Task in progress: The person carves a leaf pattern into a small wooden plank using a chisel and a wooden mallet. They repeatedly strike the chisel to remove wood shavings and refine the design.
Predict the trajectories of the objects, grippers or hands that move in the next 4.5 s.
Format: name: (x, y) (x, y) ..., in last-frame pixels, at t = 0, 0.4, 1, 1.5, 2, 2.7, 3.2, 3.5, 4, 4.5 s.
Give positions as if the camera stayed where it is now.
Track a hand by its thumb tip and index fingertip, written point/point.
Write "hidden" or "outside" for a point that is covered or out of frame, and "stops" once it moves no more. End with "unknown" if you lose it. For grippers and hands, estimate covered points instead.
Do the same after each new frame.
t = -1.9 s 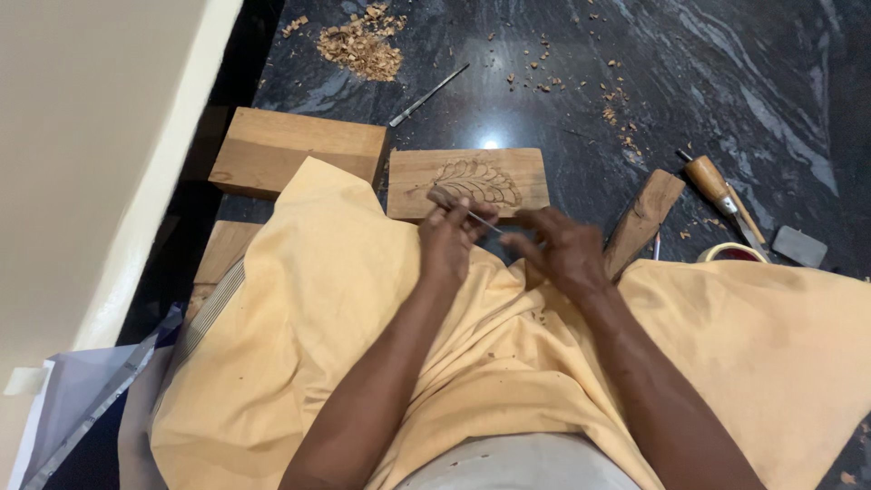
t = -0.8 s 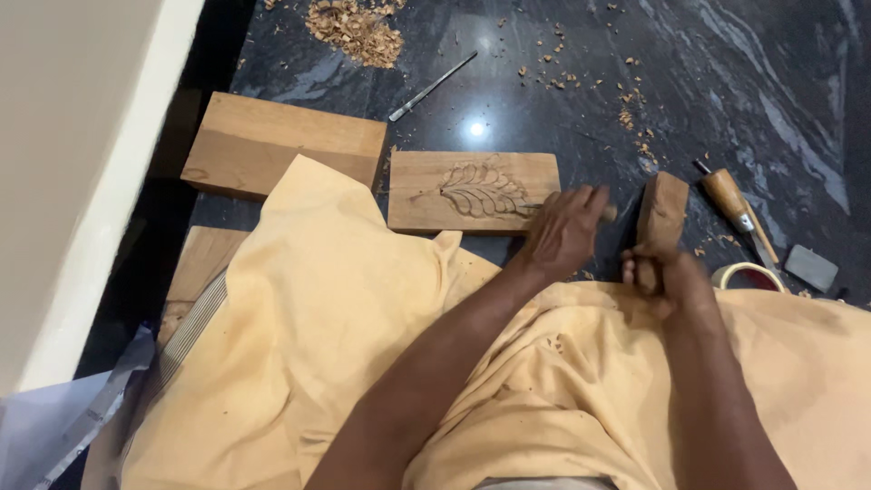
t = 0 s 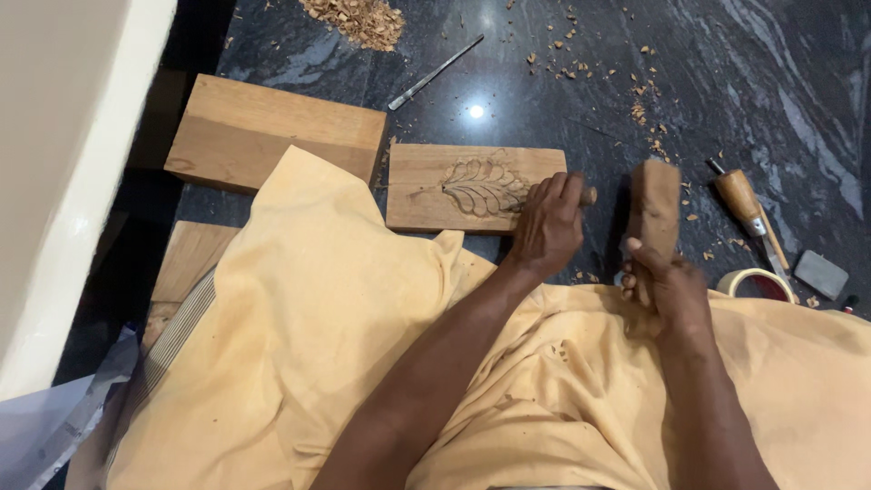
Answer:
small wooden-handled chisel: (555, 201) (551, 202) (548, 202) (543, 200) (554, 203) (549, 199) (544, 198) stops
wooden block mallet: (653, 229) (703, 212) (624, 213) (622, 210) (673, 205) (664, 203) (634, 198) (615, 204) (656, 194) (661, 195)
left hand: (575, 205)/(580, 180) (571, 204)/(576, 182) (567, 203)/(575, 198) (560, 204)/(568, 195) (577, 207)/(588, 194) (570, 200)/(576, 187) (562, 196)/(570, 188) (557, 196)/(566, 187) (568, 196)/(580, 180) (564, 193)/(570, 178)
right hand: (631, 243)/(633, 255) (653, 259)/(668, 250) (608, 266)/(640, 247) (608, 262)/(644, 241) (628, 258)/(658, 242) (624, 258)/(658, 243) (610, 248)/(650, 229) (609, 256)/(643, 230) (615, 250)/(651, 232) (617, 252)/(653, 239)

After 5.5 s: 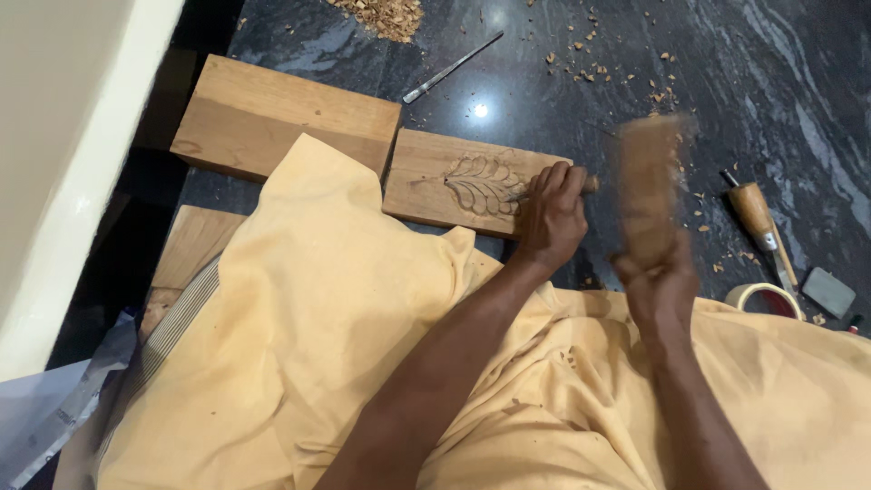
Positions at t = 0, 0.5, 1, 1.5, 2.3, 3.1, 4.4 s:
wooden block mallet: (649, 197) (622, 209) (676, 200) (677, 198) (643, 188) stops
left hand: (573, 193)/(581, 184) (569, 195)/(578, 182) (575, 188)/(586, 166) (575, 188)/(583, 168) (567, 187)/(576, 175) (564, 183)/(576, 157) (568, 184)/(575, 170)
right hand: (618, 252)/(653, 238) (605, 261)/(640, 241) (621, 250)/(657, 239) (621, 252)/(659, 239) (613, 243)/(648, 228) (609, 246)/(645, 226) (599, 240)/(632, 226)

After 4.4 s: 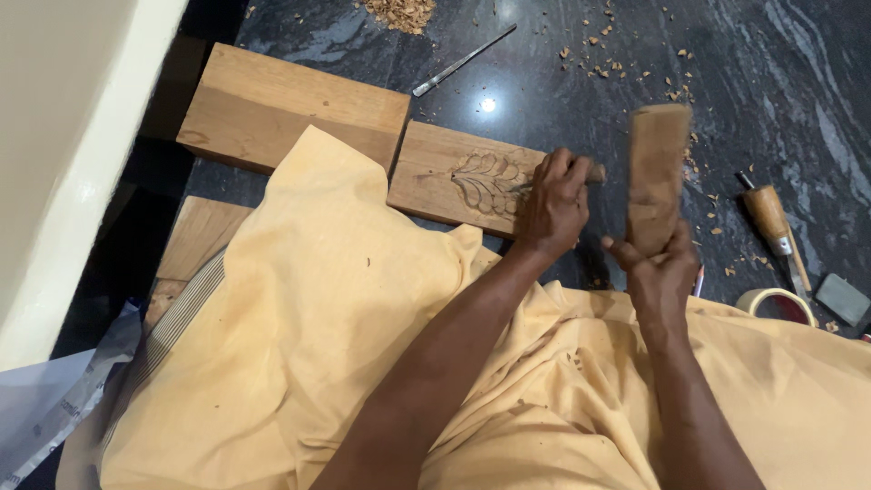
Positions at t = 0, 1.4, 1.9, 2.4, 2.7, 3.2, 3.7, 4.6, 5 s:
small wooden-handled chisel: (558, 181) (556, 179) (553, 178) (553, 177) (554, 177) (551, 175) (554, 175) (546, 170) (543, 161)
wooden block mallet: (656, 185) (684, 182) (687, 182) (693, 178) (676, 176) (639, 177) (671, 175) (664, 152) (655, 157)
left hand: (580, 185)/(588, 171) (583, 181)/(591, 157) (577, 179)/(584, 154) (579, 177)/(587, 154) (578, 179)/(586, 156) (574, 176)/(582, 163) (575, 172)/(588, 148) (567, 171)/(574, 149) (566, 159)/(581, 145)
right hand: (610, 243)/(645, 230) (627, 232)/(662, 222) (627, 232)/(666, 216) (627, 229)/(669, 214) (619, 232)/(660, 216) (611, 228)/(651, 204) (622, 224)/(661, 206) (612, 212)/(654, 182) (621, 221)/(666, 188)

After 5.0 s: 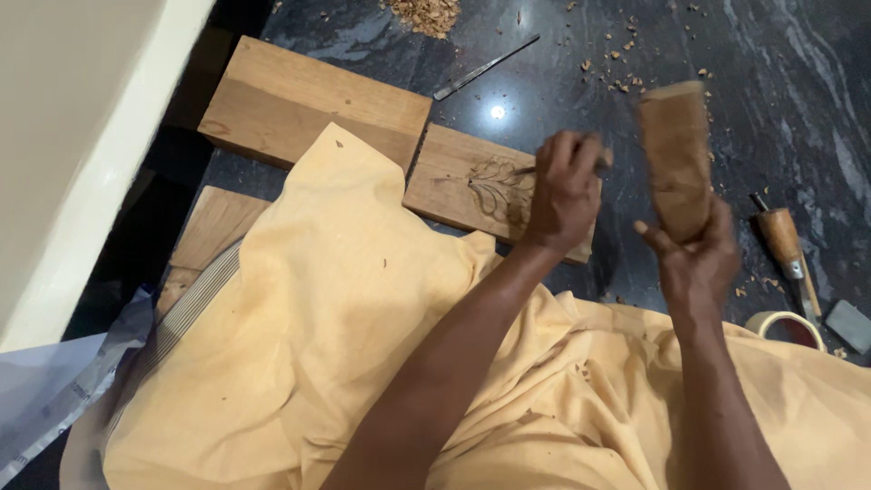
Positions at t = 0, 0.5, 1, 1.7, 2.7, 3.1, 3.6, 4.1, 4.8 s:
small wooden-handled chisel: (565, 165) (573, 185) (572, 181) (479, 121) (509, 151) (461, 155) (458, 156) (510, 171) (478, 158)
wooden block mallet: (678, 166) (719, 182) (671, 182) (702, 223) (721, 243) (673, 203) (634, 192) (628, 196) (642, 192)
left hand: (588, 164)/(605, 150) (599, 185)/(609, 175) (594, 185)/(603, 169) (496, 120)/(496, 114) (533, 165)/(532, 171) (482, 154)/(486, 157) (484, 153)/(488, 155) (519, 175)/(525, 163) (501, 169)/(501, 169)
right hand: (639, 229)/(687, 198) (657, 232)/(698, 213) (636, 236)/(682, 208) (654, 267)/(672, 262) (664, 275)/(677, 273) (631, 243)/(664, 228) (594, 237)/(616, 219) (588, 238)/(604, 222) (597, 237)/(614, 220)

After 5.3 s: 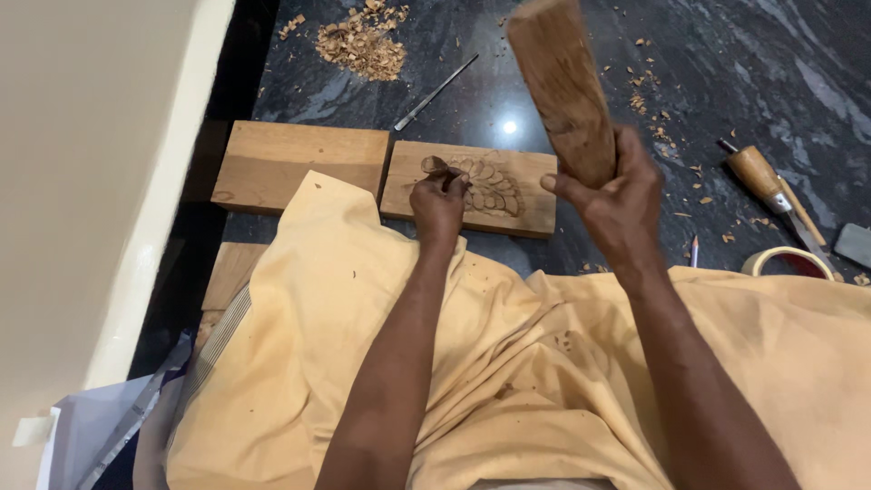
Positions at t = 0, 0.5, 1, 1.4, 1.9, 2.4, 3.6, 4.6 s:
wooden block mallet: (566, 95) (466, 148) (466, 121) (496, 102) (494, 121) (494, 96) (510, 100) (526, 82)
right hand: (544, 179)/(585, 131) (527, 171)/(490, 113) (522, 167)/(507, 93) (536, 166)/(545, 71) (532, 172)/(531, 95) (524, 166)/(545, 66) (541, 169)/(562, 74) (538, 158)/(585, 55)

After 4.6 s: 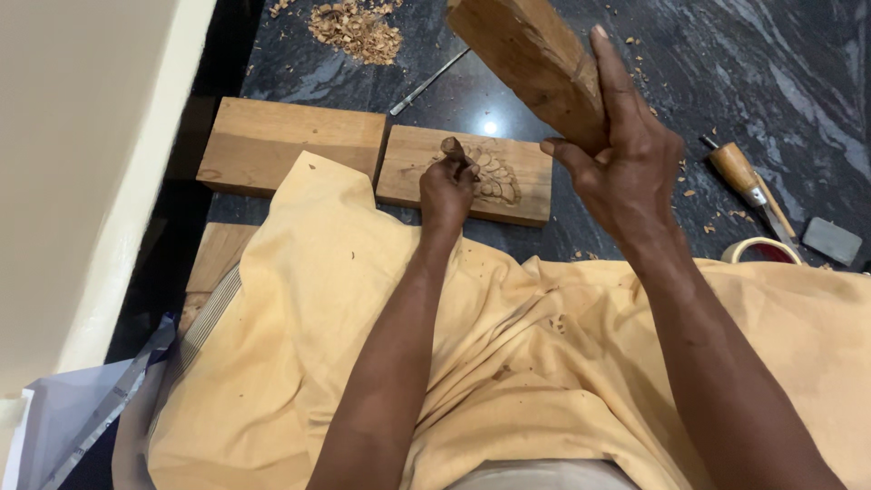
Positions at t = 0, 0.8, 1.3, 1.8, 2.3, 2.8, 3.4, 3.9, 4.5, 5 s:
wooden block mallet: (536, 65) (549, 68) (508, 106) (530, 73) (556, 71) (562, 75) (534, 70) (498, 112) (565, 60) (506, 103)
right hand: (542, 145)/(598, 38) (556, 147)/(616, 39) (543, 166)/(548, 87) (540, 149)/(586, 44) (558, 157)/(611, 49) (559, 155)/(619, 47) (544, 150)/(582, 46) (550, 159)/(532, 82) (553, 137)/(613, 26) (538, 167)/(544, 85)

